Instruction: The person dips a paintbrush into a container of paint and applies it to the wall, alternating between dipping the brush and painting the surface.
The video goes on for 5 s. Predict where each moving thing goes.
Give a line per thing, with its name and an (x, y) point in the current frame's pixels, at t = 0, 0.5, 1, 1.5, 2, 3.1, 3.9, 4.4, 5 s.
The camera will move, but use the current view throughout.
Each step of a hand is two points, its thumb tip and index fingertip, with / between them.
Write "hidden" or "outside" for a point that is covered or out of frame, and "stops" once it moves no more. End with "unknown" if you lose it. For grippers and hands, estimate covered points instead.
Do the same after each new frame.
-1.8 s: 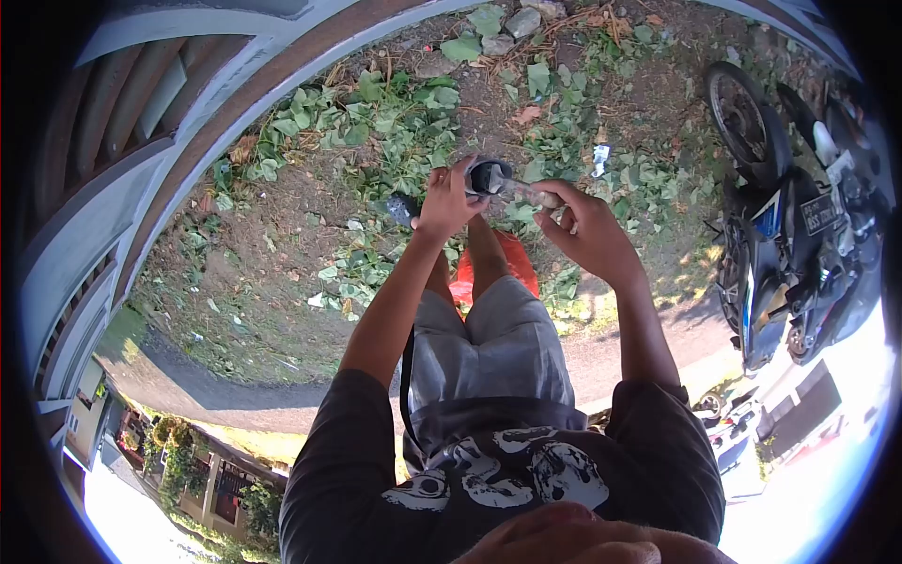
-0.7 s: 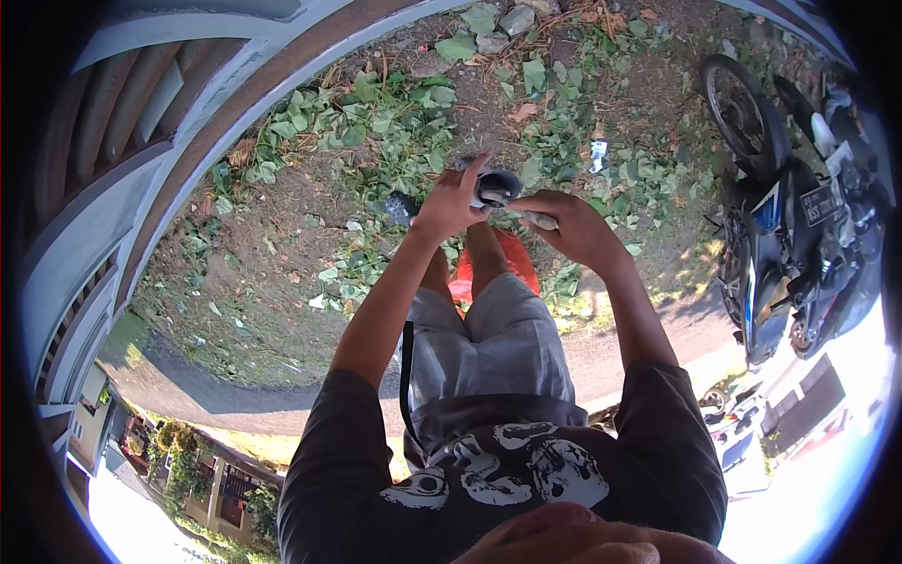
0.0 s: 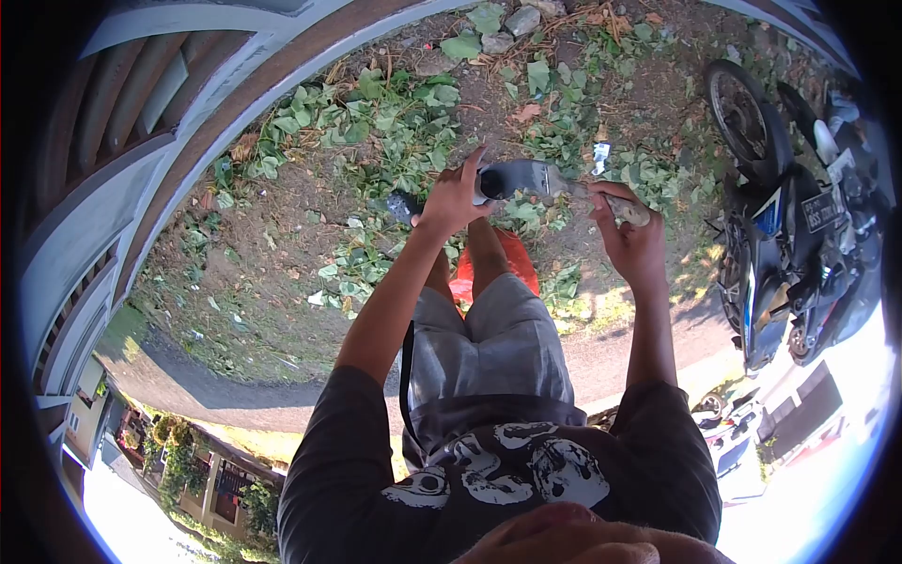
small paint cup: (488, 183) (486, 178) (493, 186) (491, 186) (459, 218) (453, 219) stops
flat paintbrush: (571, 188) (577, 185) (578, 189) (622, 170) (617, 73) outside outside outside outside
left hand: (490, 204)/(478, 145) (489, 201)/(471, 143) (495, 207)/(489, 155) (487, 206)/(473, 153) (461, 234)/(438, 187) (458, 235)/(434, 188) stops
right hand: (595, 202)/(597, 188) (630, 178)/(616, 185) (614, 176)/(610, 193) (689, 174)/(668, 196) (643, 151)/(621, 139) outside outside outside outside

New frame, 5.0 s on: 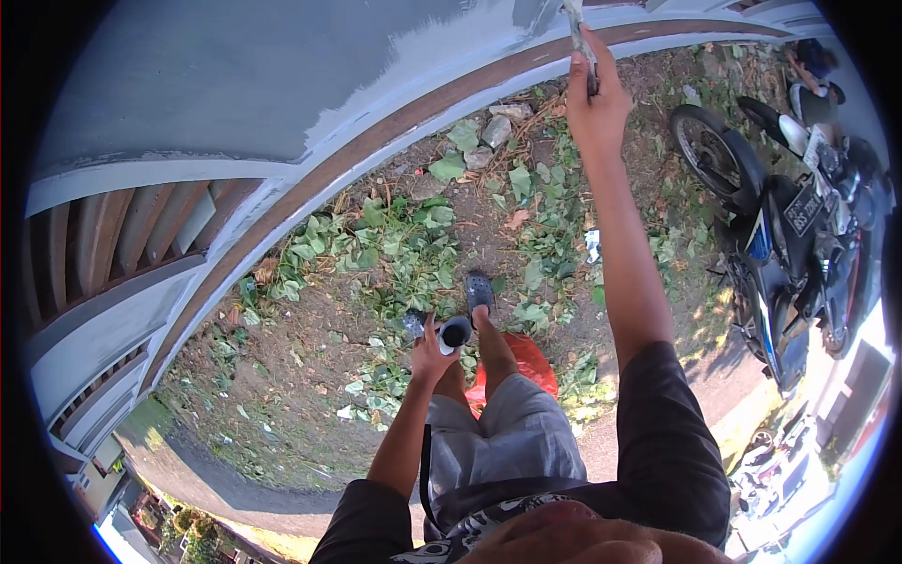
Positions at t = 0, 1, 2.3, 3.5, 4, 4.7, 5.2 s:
small paint cup: (452, 336) (455, 337) (443, 345) stops
flat paintbrush: (578, 28) (530, 33) (488, 83) (447, 97) (439, 92) (392, 118) (406, 97)
left hand: (458, 347)/(432, 311) (461, 350)/(435, 313) (449, 358)/(423, 324) stops
right hand: (575, 59)/(583, 31) (537, 74)/(534, 51) (514, 108)/(507, 92) (453, 123)/(453, 107) (459, 122)/(456, 104) (422, 150)/(416, 129) (422, 136)/(420, 115)

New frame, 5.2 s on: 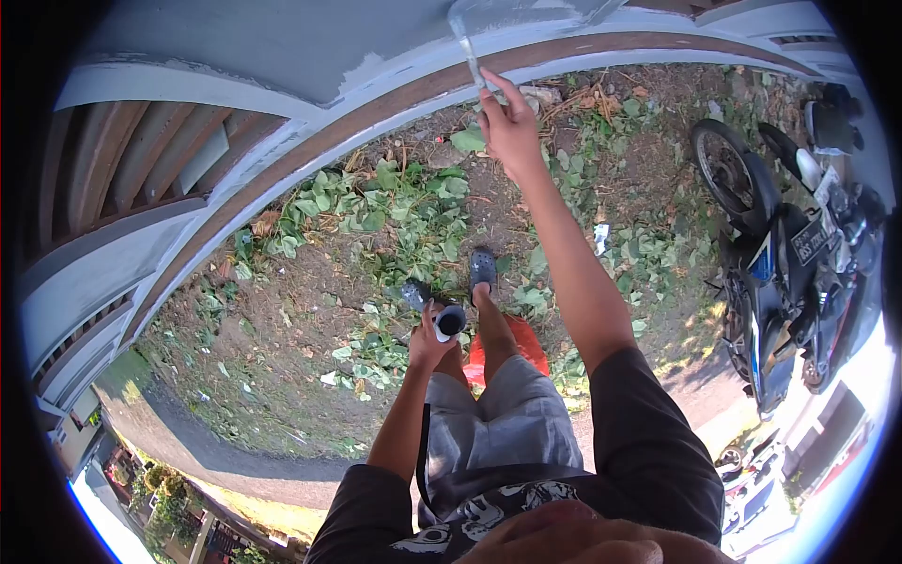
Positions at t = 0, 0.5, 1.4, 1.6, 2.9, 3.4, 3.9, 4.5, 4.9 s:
small paint cup: (450, 323) (454, 323) (452, 324) (450, 324) (448, 326) (448, 326) (453, 316) (437, 281) (415, 262)
flat paintbrush: (469, 54) (604, 48) (486, 76) (495, 86) (589, 38) (548, 69) (620, 51) (478, 93) (610, 49)
left hand: (455, 335)/(428, 298) (459, 336)/(436, 300) (458, 338)/(432, 303) (457, 337)/(431, 301) (454, 337)/(430, 301) (454, 340)/(429, 303) (459, 330)/(433, 293) (444, 296)/(420, 254) (419, 278)/(399, 235)
right hand: (481, 95)/(480, 75) (598, 80)/(602, 63) (501, 110)/(498, 90) (511, 119)/(506, 97) (583, 71)/(593, 48) (564, 96)/(561, 82) (618, 92)/(625, 69) (509, 126)/(504, 107) (610, 82)/(610, 70)

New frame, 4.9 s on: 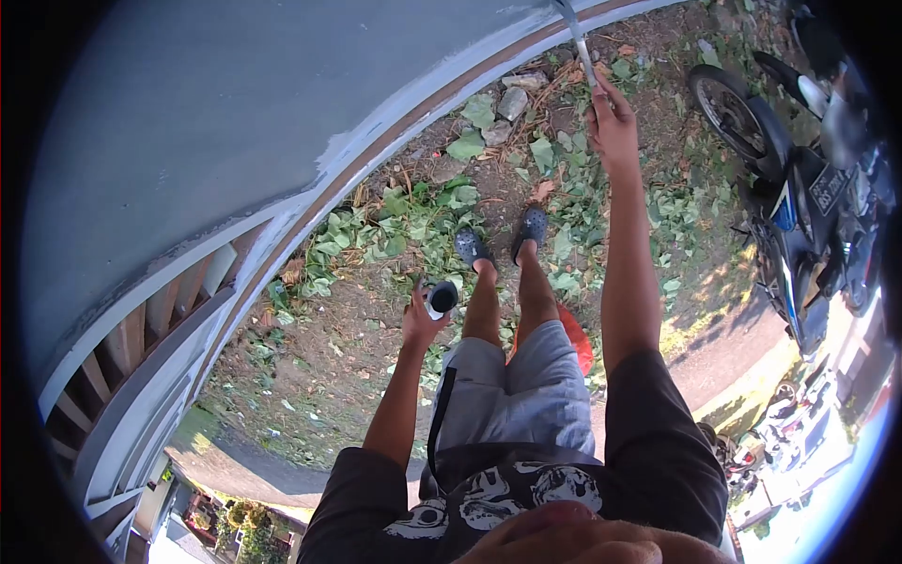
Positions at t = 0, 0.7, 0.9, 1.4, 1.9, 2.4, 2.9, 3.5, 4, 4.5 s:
small paint cup: (441, 299) (453, 288) (457, 287) (465, 282) (468, 276) (474, 231) (492, 250) (474, 253) (475, 258) (460, 261)
flat paintbrush: (582, 51) (510, 96) (589, 60) (522, 62) (512, 119) (524, 242) (506, 258) (516, 272) (511, 288) (530, 275)
left hand: (448, 312)/(420, 278) (462, 303)/(435, 262) (464, 302)/(437, 262) (475, 296)/(445, 256) (476, 289)/(446, 251) (484, 253)/(444, 212) (492, 268)/(468, 227) (482, 272)/(450, 232) (477, 278)/(449, 239) (468, 279)/(434, 246)
right hand: (591, 93)/(588, 75) (545, 132)/(532, 112) (595, 91)/(591, 75) (536, 99)/(533, 84) (552, 161)/(540, 135) (575, 261)/(559, 245) (532, 275)/(528, 259) (554, 293)/(542, 277) (565, 305)/(549, 287) (580, 289)/(573, 287)

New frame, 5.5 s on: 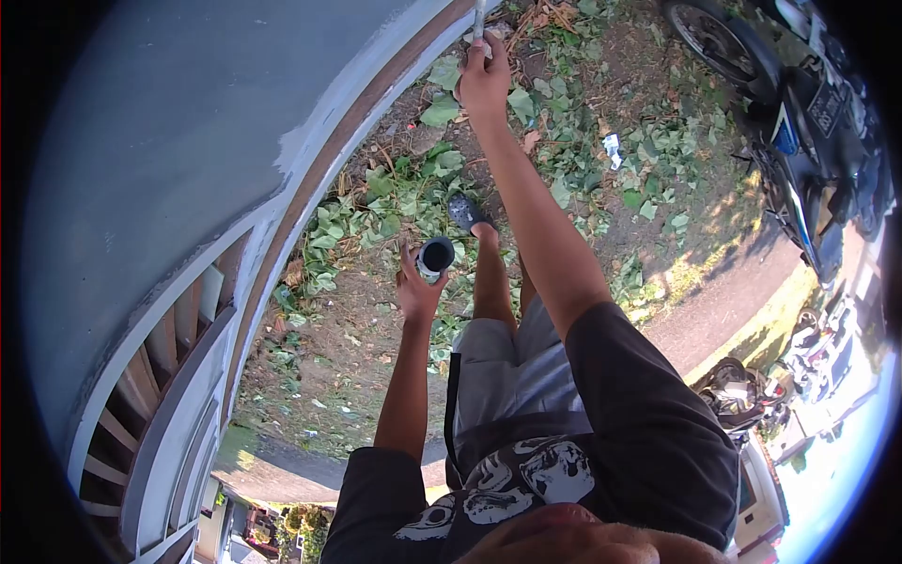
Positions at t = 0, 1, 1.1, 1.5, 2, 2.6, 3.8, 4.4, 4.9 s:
small paint cup: (434, 258) (448, 245) (445, 251) (444, 257) (441, 278) (438, 278) (441, 273) (449, 268) (458, 262)
flat paintbrush: (479, 20) (357, 122) (345, 145) (323, 226) (325, 177) (326, 175) (320, 156) (431, 49) (513, 30)
left hand: (445, 270)/(401, 241) (449, 268)/(413, 241) (447, 270)/(418, 245) (445, 283)/(415, 263) (453, 289)/(409, 265) (450, 290)/(406, 265) (453, 285)/(410, 260) (462, 279)/(418, 253) (469, 274)/(427, 246)
right hand: (476, 42)/(477, 34) (367, 164)/(372, 143) (358, 181)/(362, 158) (355, 253)/(352, 234) (366, 166)/(360, 159) (360, 158)/(356, 151) (351, 138)/(347, 134) (469, 54)/(452, 43) (536, 69)/(529, 52)

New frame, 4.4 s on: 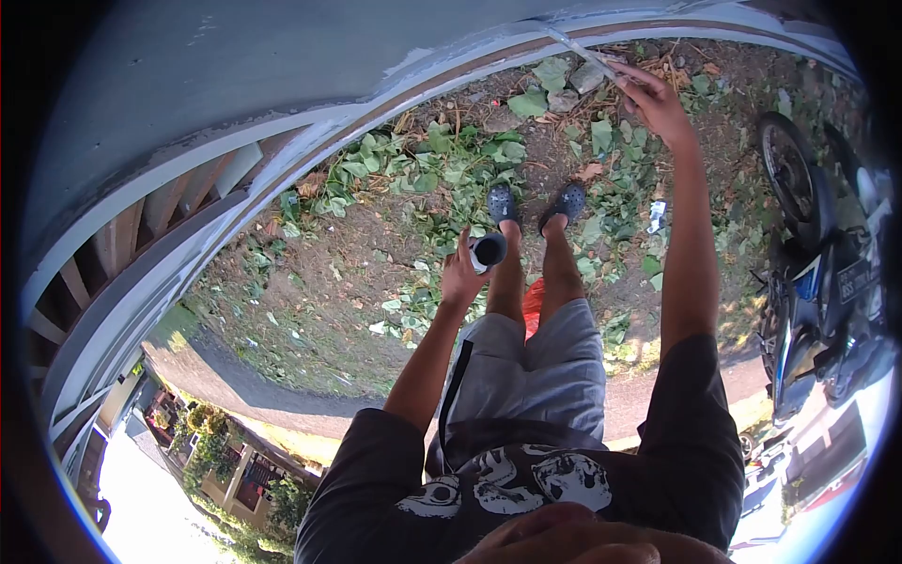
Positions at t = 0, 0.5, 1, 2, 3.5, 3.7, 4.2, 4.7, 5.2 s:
small paint cup: (486, 252) (497, 251) (493, 255) (495, 255) (499, 258) stops
flat paintbrush: (589, 56) (667, 87) (476, 123) (612, 62) (639, 67) (715, 72) (653, 52) (687, 67) (670, 58)
left hand: (492, 268)/(465, 226) (500, 267)/(477, 223) (495, 272)/(477, 227) (498, 273)/(479, 228) (502, 274)/(486, 229) stops
right hand: (620, 82)/(609, 63) (669, 130)/(667, 111) (512, 156)/(507, 127) (627, 106)/(624, 86) (658, 115)/(654, 95) (720, 114)/(715, 97) (650, 95)/(647, 79) (693, 109)/(689, 94) (660, 100)/(669, 83)

